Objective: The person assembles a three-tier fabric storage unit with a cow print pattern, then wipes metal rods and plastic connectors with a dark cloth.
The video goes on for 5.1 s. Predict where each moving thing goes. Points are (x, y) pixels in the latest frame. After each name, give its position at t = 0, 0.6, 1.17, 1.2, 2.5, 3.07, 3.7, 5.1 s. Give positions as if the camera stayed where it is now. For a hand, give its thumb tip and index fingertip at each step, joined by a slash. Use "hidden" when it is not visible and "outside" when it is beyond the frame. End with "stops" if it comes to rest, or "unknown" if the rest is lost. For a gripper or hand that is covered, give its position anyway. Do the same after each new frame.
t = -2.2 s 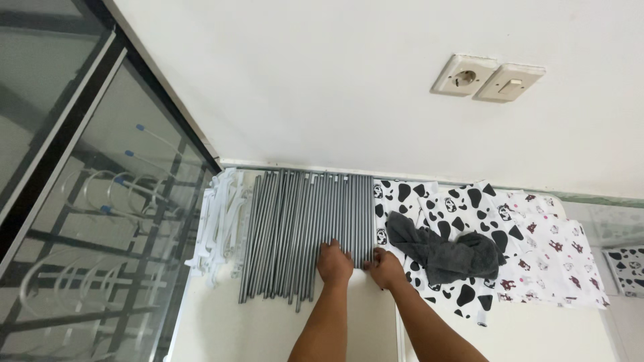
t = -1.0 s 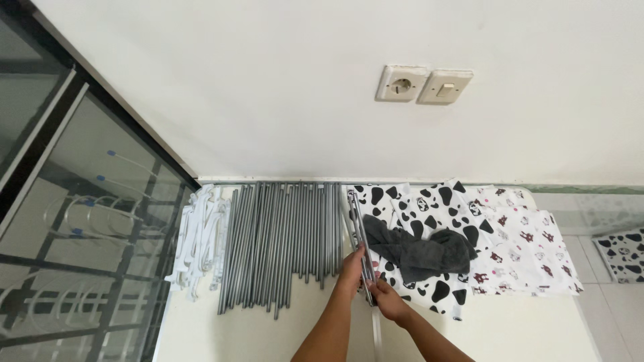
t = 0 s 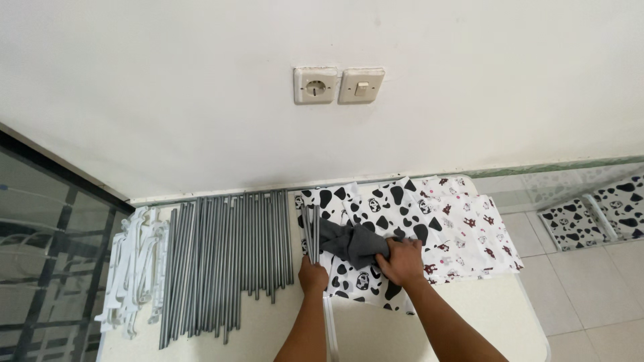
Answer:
dark gray cloth: (360, 244) (373, 234) (351, 238) (351, 238) (370, 247) (340, 253) (339, 254) (358, 280)
gray metal rod: hidden (330, 244) (345, 258) (345, 259) (361, 268) (349, 236) (351, 243) (344, 221)
left hand: (315, 263)/(313, 257) (307, 253)/(306, 253) (345, 250)/(347, 275) (347, 252)/(347, 278) (347, 277)/(343, 300) (343, 256)/(345, 277) (346, 261)/(345, 285) (350, 206)/(348, 216)
right hand: (380, 257)/(388, 245) (398, 216)/(379, 223) (378, 215)/(355, 225) (380, 215)/(357, 223) (397, 209)/(376, 216) (354, 220)/(345, 232) (350, 231)/(346, 241) (359, 245)/(351, 254)

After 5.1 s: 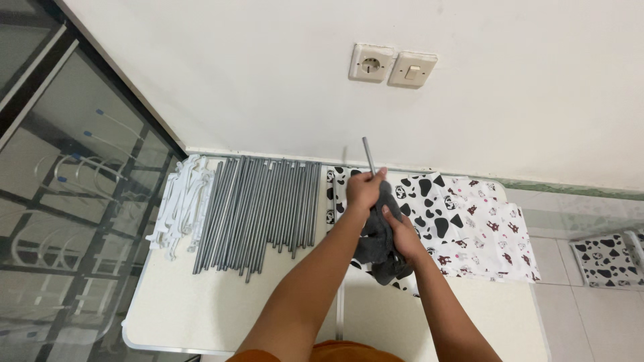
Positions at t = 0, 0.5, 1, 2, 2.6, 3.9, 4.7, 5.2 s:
dark gray cloth: (380, 241) (383, 242) (382, 251) (393, 195) (388, 209) (372, 223) (369, 240) (371, 240)
gray metal rod: (377, 186) (377, 184) (363, 183) (386, 196) (400, 196) (383, 187) (375, 200) (370, 202)
left hand: (385, 172)/(382, 183) (379, 179)/(380, 180) (376, 190)/(376, 194) (364, 209)/(361, 209) (381, 217)/(381, 223) (362, 177)/(363, 192) (369, 177)/(373, 177) (371, 180)/(364, 182)
right hand: (387, 207)/(378, 218) (386, 204)/(375, 215) (382, 217)/(379, 228) (429, 175)/(405, 175) (417, 182)/(398, 188) (384, 188)/(376, 196) (377, 198)/(365, 212) (373, 203)/(365, 218)

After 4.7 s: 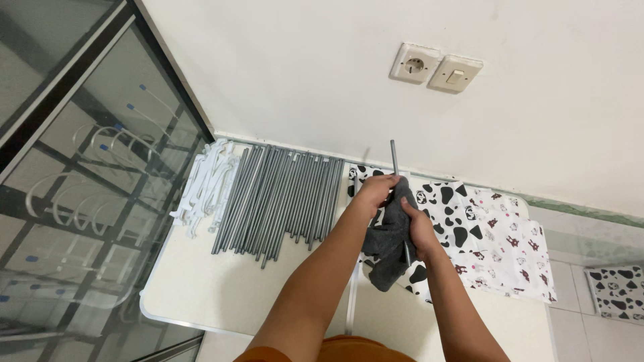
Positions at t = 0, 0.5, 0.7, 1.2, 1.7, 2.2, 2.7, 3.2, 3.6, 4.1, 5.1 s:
dark gray cloth: (390, 239) (392, 240) (391, 241) (390, 247) (388, 251) (387, 246) (395, 244) (414, 205) (418, 203) (419, 218) (391, 260)
gray metal rod: (401, 201) (395, 202) (390, 202) (380, 196) (385, 216) (358, 176) (386, 169) (419, 217) (416, 211) (428, 221) (406, 232)
left hand: (396, 177)/(400, 179) (399, 181)/(391, 182) (394, 178)/(385, 181) (381, 177)/(377, 182) (382, 190)/(379, 196) (360, 163)/(352, 174) (377, 193)/(385, 200) (393, 228)/(388, 249) (392, 220)/(384, 220) (406, 229)/(399, 246) (382, 202)/(392, 205)
right hand: (404, 199)/(389, 212) (399, 203)/(388, 217) (394, 205)/(385, 216) (388, 214)/(381, 224) (386, 217)/(382, 230) (390, 222)/(384, 231) (412, 217)/(398, 225) (457, 189)/(430, 188) (460, 195)/(429, 186) (458, 203)/(425, 194) (390, 234)/(385, 243)

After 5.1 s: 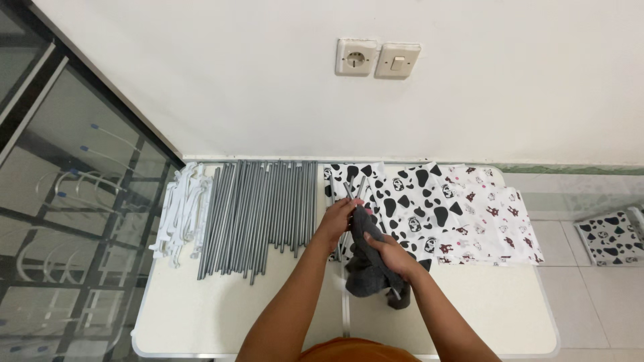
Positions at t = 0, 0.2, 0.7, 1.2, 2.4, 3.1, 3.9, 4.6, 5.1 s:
dark gray cloth: (372, 259) (375, 261) (385, 272) (400, 277) (401, 265) (397, 215) (393, 216) (363, 253) (363, 250)
gray metal rod: (370, 236) (361, 217) (377, 204) (371, 191) (369, 200) stops
gray metal rod: hidden hidden hidden (359, 194) (360, 203) (391, 218) (400, 208) (355, 208) (346, 195)
left hand: (352, 205)/(363, 205) (349, 189)/(355, 194) (379, 226)/(380, 229) (373, 211)/(365, 213) (360, 219)/(357, 224) (372, 234)/(368, 255) (376, 237)/(377, 257) (348, 200)/(360, 203) (340, 177)/(335, 183)
right hand: (366, 234)/(365, 243) (369, 236)/(372, 249) (383, 240)/(383, 250) (412, 246)/(404, 257) (417, 228)/(414, 242) (428, 185)/(413, 188) (409, 189)/(397, 198) (361, 214)/(353, 219) (363, 223)/(357, 235)

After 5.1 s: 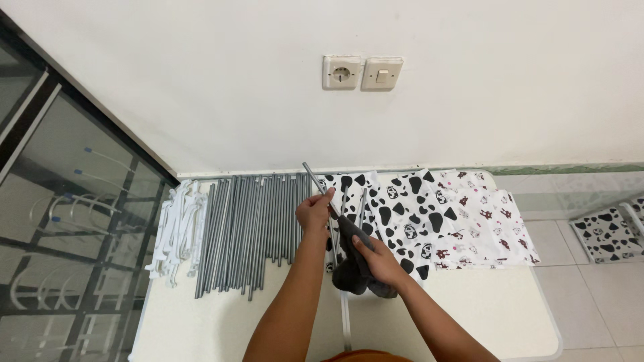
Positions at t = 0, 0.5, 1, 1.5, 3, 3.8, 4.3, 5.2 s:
dark gray cloth: (357, 263) (364, 275) (404, 279) (406, 266) (387, 217) (363, 247) (359, 272) (367, 279)
gray metal rod: (335, 211) (341, 209) (348, 223) (358, 222) stops
gray metal rod: (343, 199) (343, 199) (343, 199) (345, 208) (369, 226) (386, 207) (341, 215) (348, 214)
left hand: (332, 191)/(328, 197) (351, 221)/(358, 222) (356, 242)/(350, 240) (351, 235)/(346, 236) (360, 241)/(357, 256) (372, 244)/(369, 257) (337, 216)/(345, 217) (362, 231)/(365, 236)
right hand: (356, 237)/(351, 249) (365, 244)/(361, 255) (436, 250)/(412, 248) (434, 237)/(411, 237) (407, 197)/(385, 203) (381, 212)/(372, 225) (359, 240)/(356, 245) (365, 242)/(362, 255)

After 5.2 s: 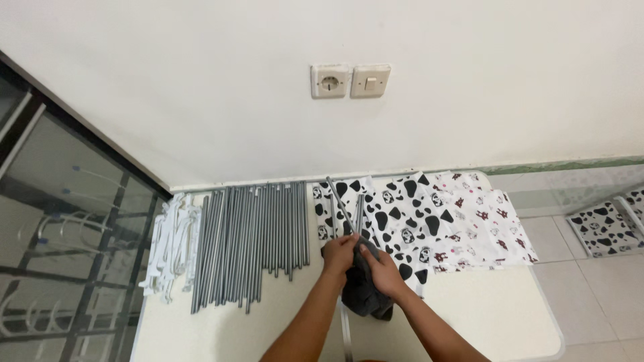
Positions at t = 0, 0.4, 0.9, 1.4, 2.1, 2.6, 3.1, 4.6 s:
dark gray cloth: (365, 284) (382, 282) (410, 274) (401, 271) (389, 243) (396, 220) (363, 238) (362, 273)
gray metal rod: (345, 219) (329, 195) (352, 226) (348, 236) hidden hidden hidden hidden
gray metal rod: (333, 219) (333, 219) (333, 219) (337, 230) (361, 209) (379, 227) (377, 225) (352, 227)
left hand: (358, 235)/(361, 241) (339, 208)/(341, 213) (357, 246)/(352, 249) (341, 250)/(337, 249) (352, 234)/(360, 253) (357, 244)/(350, 256) (366, 239)/(370, 259) (348, 214)/(352, 221)
right hand: (362, 247)/(359, 259) (392, 256)/(387, 266) (431, 242)/(420, 250) (419, 237)/(409, 247) (417, 219)/(396, 223) (430, 185)/(409, 189) (383, 206)/(372, 216) (360, 244)/(359, 257)

